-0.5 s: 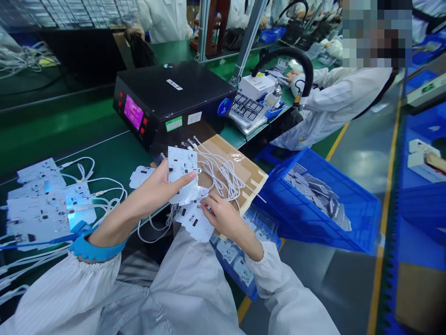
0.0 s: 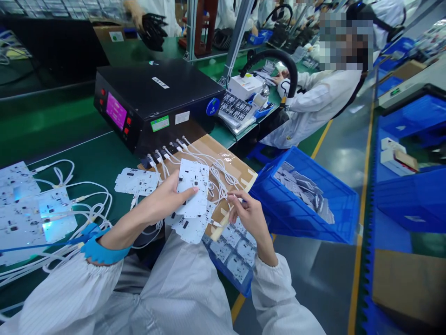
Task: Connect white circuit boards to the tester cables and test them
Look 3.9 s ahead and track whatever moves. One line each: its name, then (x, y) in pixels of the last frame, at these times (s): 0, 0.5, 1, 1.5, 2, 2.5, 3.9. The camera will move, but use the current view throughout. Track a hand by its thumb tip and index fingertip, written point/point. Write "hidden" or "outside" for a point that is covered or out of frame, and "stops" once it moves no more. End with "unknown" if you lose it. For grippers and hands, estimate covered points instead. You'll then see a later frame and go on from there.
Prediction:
white circuit board: (193, 188) (207, 195) (204, 194) (202, 196) (206, 198) (207, 194) (215, 196)
white tester cable: (224, 182) (234, 180) (232, 179) (229, 181) (230, 183) (229, 175) hidden
left hand: (202, 186)/(196, 178) (215, 192)/(210, 182) (215, 191)/(211, 180) (211, 193)/(206, 184) (214, 196)/(210, 182) (213, 193)/(209, 182) (223, 196)/(225, 192)
right hand: (229, 196)/(227, 195) (229, 196)/(225, 193) (227, 194)/(224, 189) (223, 199)/(220, 194) (222, 201)/(220, 198) (248, 194)/(251, 192) (220, 180)/(215, 182)

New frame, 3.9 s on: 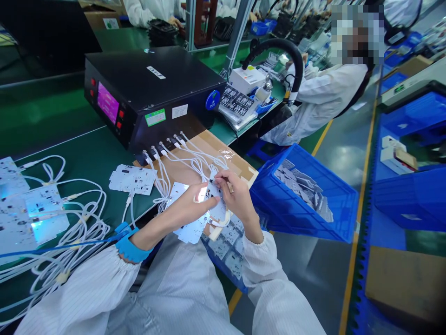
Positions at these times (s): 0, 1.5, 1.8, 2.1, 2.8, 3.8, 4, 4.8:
white circuit board: (214, 195) (222, 191) (221, 191) (227, 191) (231, 194) (238, 190) (238, 192) (235, 194)
left hand: (222, 196)/(224, 191) (221, 193)/(217, 170) (220, 193)/(214, 171) (227, 192)/(223, 172) (223, 182)/(227, 184) (220, 174)/(222, 166) (147, 134)/(119, 107) outside
right hand: (219, 178)/(214, 181) (242, 196)/(239, 197) (242, 194)/(239, 195) (242, 190)/(239, 188) (241, 190)/(240, 185) (243, 188)/(248, 177) (241, 188)/(251, 176) (234, 203)/(247, 187)

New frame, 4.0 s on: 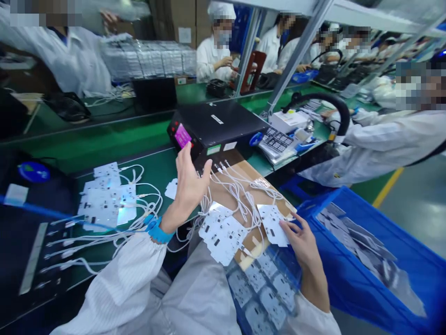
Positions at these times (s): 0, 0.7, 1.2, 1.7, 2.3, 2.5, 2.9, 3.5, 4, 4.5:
left hand: (213, 162)/(200, 143) (124, 191)/(113, 166) unknown
right hand: (279, 221)/(289, 212) (273, 233)/(287, 221) (189, 258)/(183, 252) (176, 244)/(176, 240) (159, 258)/(161, 255) (162, 254)/(166, 249) (177, 252)/(185, 238) (169, 253)/(177, 241) (176, 252)/(186, 235) (180, 252)/(191, 237)

